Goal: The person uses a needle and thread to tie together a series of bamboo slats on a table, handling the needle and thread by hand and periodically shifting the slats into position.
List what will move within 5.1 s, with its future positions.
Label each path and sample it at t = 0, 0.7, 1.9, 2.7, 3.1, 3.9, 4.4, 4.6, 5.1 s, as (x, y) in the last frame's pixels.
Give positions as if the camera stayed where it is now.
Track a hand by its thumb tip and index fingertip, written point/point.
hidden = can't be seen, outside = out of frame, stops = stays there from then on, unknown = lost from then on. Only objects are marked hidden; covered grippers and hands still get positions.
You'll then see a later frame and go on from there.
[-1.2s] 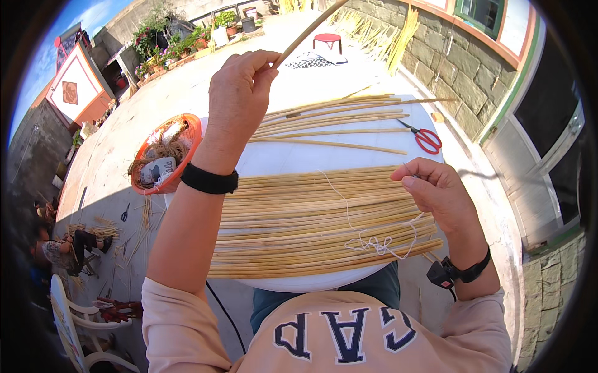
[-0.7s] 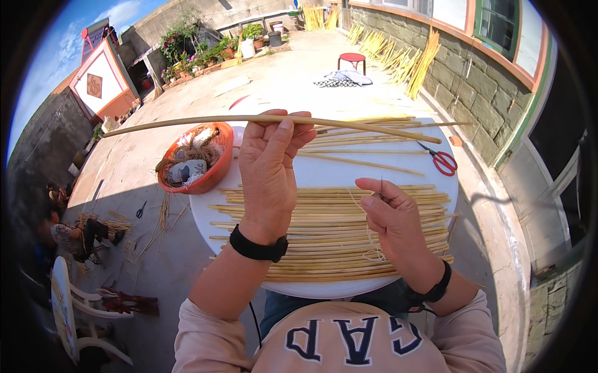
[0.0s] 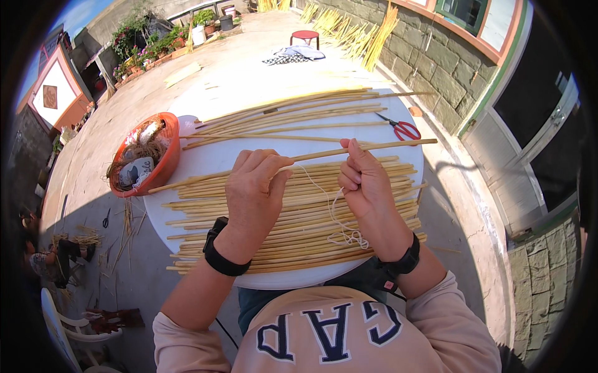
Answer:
long bamboo slat: (294, 159) (284, 154) (302, 183) (307, 185) (301, 183) (309, 196) (297, 194) (293, 192) (293, 151)
needle with white thread: (338, 207) (331, 205) (334, 216) (333, 217) (338, 213) (345, 210) (341, 211) (338, 210) (350, 205)
left hand: (287, 173)/(289, 161) (270, 162)/(268, 157) (288, 193)/(294, 188) (285, 198)/(297, 182) (286, 194)/(299, 178) (269, 210)/(286, 165) (266, 201)/(283, 166) (293, 196)/(303, 181) (294, 151)/(294, 146)
right hand: (356, 140)/(344, 146) (334, 156)/(325, 164) (331, 201)/(327, 203) (329, 200)/(326, 203) (336, 196)/(332, 198) (352, 191)/(348, 186) (350, 197)/(348, 193) (349, 195)/(347, 190) (354, 187)/(352, 184)

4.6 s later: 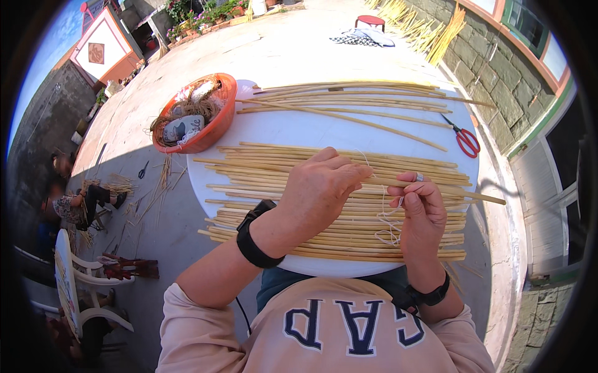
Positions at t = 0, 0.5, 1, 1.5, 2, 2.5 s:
long bamboo slat: (353, 178) (356, 135) (350, 143) (353, 148) (345, 147) (347, 147)
left hand: (353, 183)/(367, 170) (357, 136)/(358, 130) (349, 144)/(349, 139) (343, 149)/(343, 143) (334, 150)/(334, 143) (334, 149)/(334, 144)
right hand: (408, 194)/(408, 189) (413, 187)/(412, 183) (408, 188)/(406, 185) (400, 189)/(396, 187) (391, 190)/(386, 187) (392, 191)/(386, 189)

